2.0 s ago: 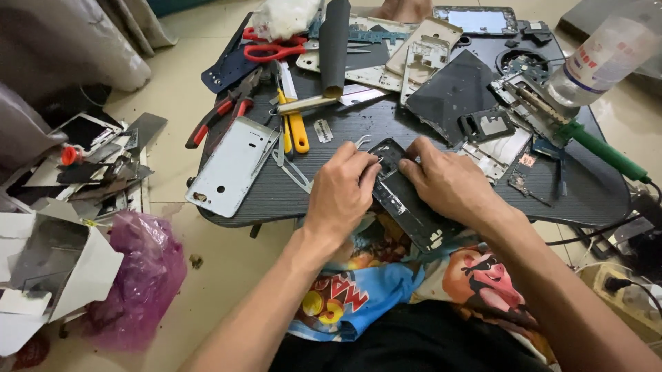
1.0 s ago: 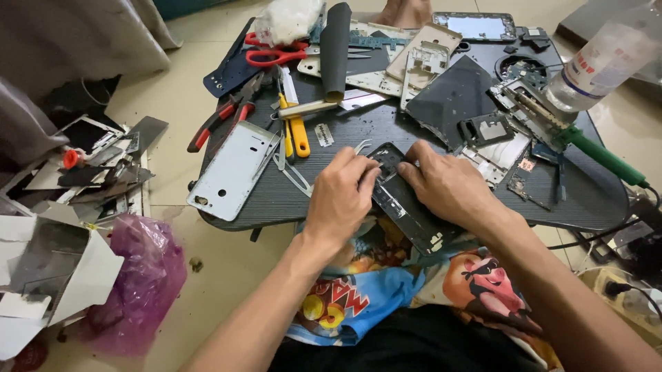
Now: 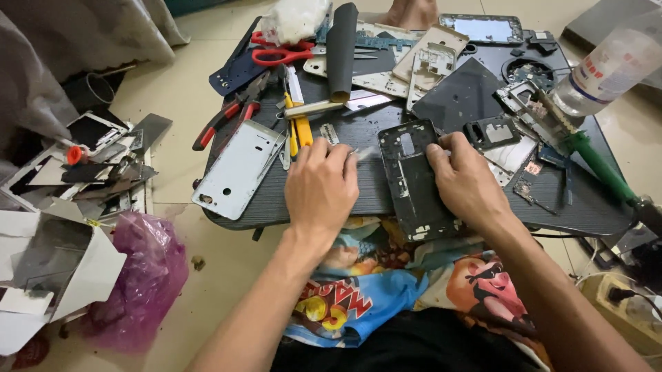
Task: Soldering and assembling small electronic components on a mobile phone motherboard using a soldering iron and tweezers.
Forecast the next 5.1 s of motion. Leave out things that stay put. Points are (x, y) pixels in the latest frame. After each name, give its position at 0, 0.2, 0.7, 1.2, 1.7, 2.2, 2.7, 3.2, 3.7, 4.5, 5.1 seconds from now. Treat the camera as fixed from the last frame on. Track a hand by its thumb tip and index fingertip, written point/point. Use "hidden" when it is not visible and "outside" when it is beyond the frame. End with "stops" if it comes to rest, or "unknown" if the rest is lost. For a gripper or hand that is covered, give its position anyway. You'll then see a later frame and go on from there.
black phone frame: (417, 181) (416, 182) (411, 186) (405, 190) stops
curved metal tweezers: (359, 157) (371, 222) stops
double-edge razor blade: (329, 134) hidden hidden hidden (376, 157) (383, 157) (386, 163) (383, 161) (383, 165) (381, 163) (375, 162)
left hand: (352, 155)/(347, 153) (346, 138)/(340, 142) (335, 139)/(327, 124) (326, 143)/(325, 139) (370, 153)/(370, 158) (378, 157)/(375, 161) (381, 164)/(378, 170) (378, 161)/(374, 165) (377, 167)/(375, 173) (375, 166)/(372, 171) (369, 162)/(366, 166)
right hand: (429, 151)/(435, 149) (431, 149)/(435, 148) (429, 153)/(430, 152) (417, 166)/(425, 156) (400, 180)/(420, 154) (403, 178)/(420, 154) (403, 177)/(422, 154) (403, 177)/(422, 155) (399, 174)/(421, 157) (398, 173)/(422, 157) (403, 176)/(422, 154)

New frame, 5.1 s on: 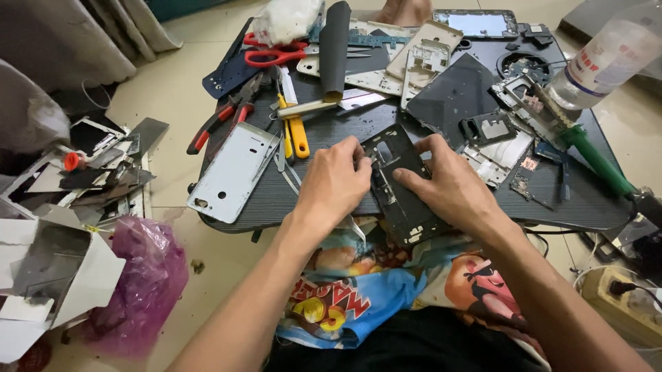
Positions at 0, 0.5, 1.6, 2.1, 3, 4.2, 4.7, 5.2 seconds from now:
black phone frame: (402, 185) (402, 184) (402, 177) (399, 177) (396, 180) (410, 138) (407, 145) (405, 152)
double-edge razor blade: (369, 160) hidden (374, 162) (369, 152) (364, 158) (363, 147) (366, 153) (361, 167)
left hand: (364, 160)/(361, 164) (367, 157)/(363, 162) (370, 163)/(363, 168) (368, 157)/(366, 162) (364, 162)/(365, 147) (362, 144)/(363, 149) (365, 148)/(361, 149) (360, 167)/(362, 157)
right hand: (399, 174)/(418, 151) (399, 174)/(417, 150) (400, 166)/(418, 143) (397, 167)/(420, 147) (390, 171)/(411, 147) (421, 156)/(424, 142) (422, 149)/(436, 127) (418, 153)/(429, 126)

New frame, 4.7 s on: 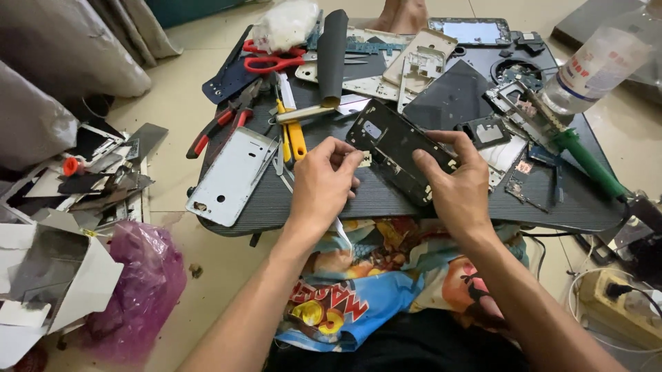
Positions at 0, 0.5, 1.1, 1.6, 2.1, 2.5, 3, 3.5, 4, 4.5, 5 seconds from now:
black phone frame: (403, 152) (401, 158) (395, 166) (396, 165) (396, 166) (396, 167) (395, 168) (395, 169) (390, 164) stops
double-edge razor blade: (363, 159) (358, 173) (360, 140) (367, 142) (366, 141) (367, 146) (367, 148) (364, 150) (352, 129) (354, 141) (356, 143)
left hand: (361, 155)/(358, 156) (357, 173)/(359, 163) (351, 142)/(349, 143) (358, 145)/(353, 144) (362, 147)/(361, 149) (363, 150)/(361, 150) (361, 151)/(360, 148) (360, 151)/(357, 151) (347, 134)/(343, 143) (347, 142)/(347, 146) (348, 144)/(347, 146)
right hand: (418, 155)/(431, 134) (414, 160)/(424, 134) (393, 170)/(408, 138) (395, 167)/(411, 137) (396, 168)/(409, 137) (395, 167)/(411, 138) (396, 166)/(412, 140) (396, 167)/(411, 141) (392, 166)/(406, 135) (387, 163)/(401, 135) (390, 161)/(404, 136)

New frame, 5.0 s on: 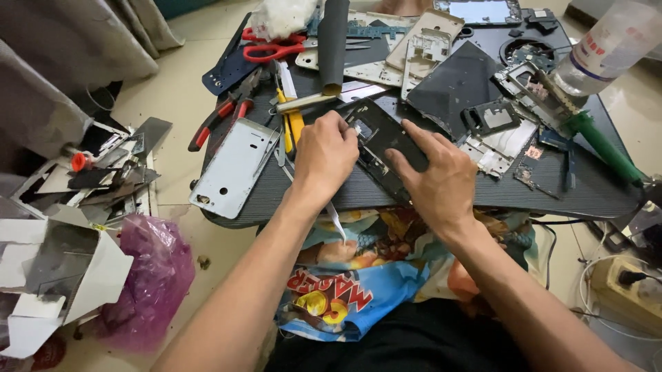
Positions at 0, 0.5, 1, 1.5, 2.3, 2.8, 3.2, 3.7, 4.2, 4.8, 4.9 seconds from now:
double-edge razor blade: (356, 130) (356, 130) (359, 132) (363, 132) (367, 128) (373, 125) (369, 126) (372, 122) (367, 122) stops
left hand: (348, 132)/(347, 134) (353, 131)/(349, 133) (358, 139)/(354, 141) (358, 138)/(355, 141) (366, 138)/(374, 146) (372, 130)/(378, 137) (371, 133)/(372, 138) (371, 129)/(376, 135) (368, 130)/(373, 139) (365, 134)/(365, 142) (359, 129)/(358, 133)

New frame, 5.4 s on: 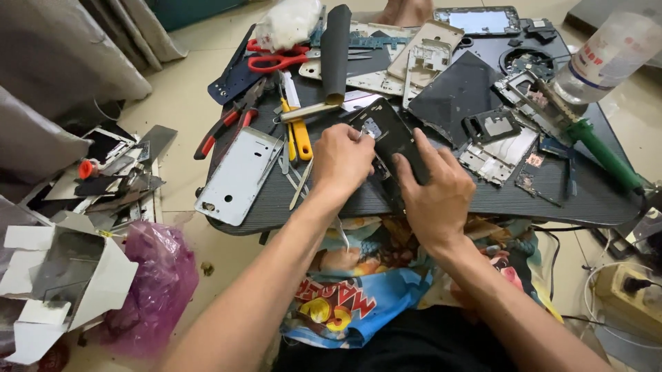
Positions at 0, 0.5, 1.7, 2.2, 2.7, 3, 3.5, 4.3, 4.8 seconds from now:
black phone frame: (390, 154) (390, 155) (390, 155) (389, 156) (388, 157) (387, 156) (390, 160) (391, 167) (391, 167)
double-edge razor blade: (365, 133) (365, 140) (371, 136) (367, 137) (367, 136) (367, 136) (350, 135) (353, 153) (357, 158)
left hand: (365, 142)/(365, 147) (360, 144)/(359, 147) (369, 142)/(374, 148) (365, 144)/(372, 155) (366, 144)/(374, 155) (364, 142)/(370, 147) (350, 136)/(354, 142) (347, 155)/(343, 158) (348, 160)/(346, 162)
right hand: (397, 156)/(414, 130) (397, 156)/(414, 130) (399, 155)/(416, 131) (397, 157)/(413, 133) (397, 156)/(411, 132) (396, 155)/(412, 132) (390, 161)/(400, 130) (378, 181)/(400, 140) (378, 180)/(402, 139)

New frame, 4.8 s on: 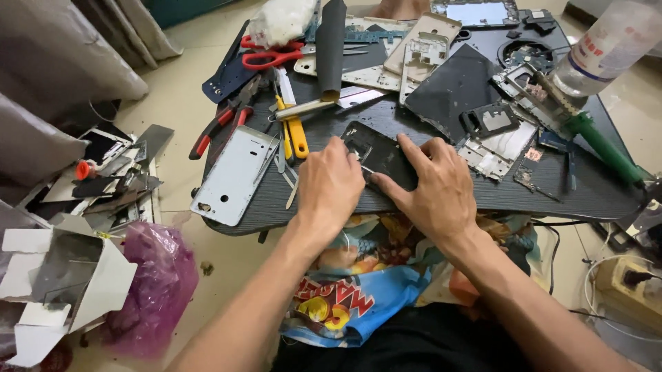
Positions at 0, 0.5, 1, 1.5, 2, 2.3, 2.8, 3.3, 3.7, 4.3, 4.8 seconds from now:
black phone frame: (390, 164) (391, 164) (389, 164) (390, 165) (389, 164) (391, 164) (391, 167) (385, 170) (383, 176) (376, 160) (389, 154)
double-edge razor blade: (355, 155) hidden hidden hidden hidden hidden (349, 154) (335, 154) (331, 142) (290, 129) hidden
left hand: (346, 157)/(344, 160) (353, 157)/(351, 160) (346, 152)/(342, 156) (345, 156)/(339, 150) (345, 155)/(336, 147) (348, 153)/(341, 149) (349, 156)/(343, 159) (339, 162)/(333, 164) (331, 145)/(332, 155) (291, 135)/(294, 146) (357, 145)/(349, 140)
right hand: (377, 178)/(401, 136) (378, 177)/(401, 137) (377, 177)/(400, 137) (377, 176)/(400, 137) (377, 177)/(400, 136) (377, 177)/(400, 136) (382, 181)/(397, 139) (375, 211)/(369, 184) (386, 204)/(383, 196) (386, 179)/(386, 175) (382, 178)/(386, 173)

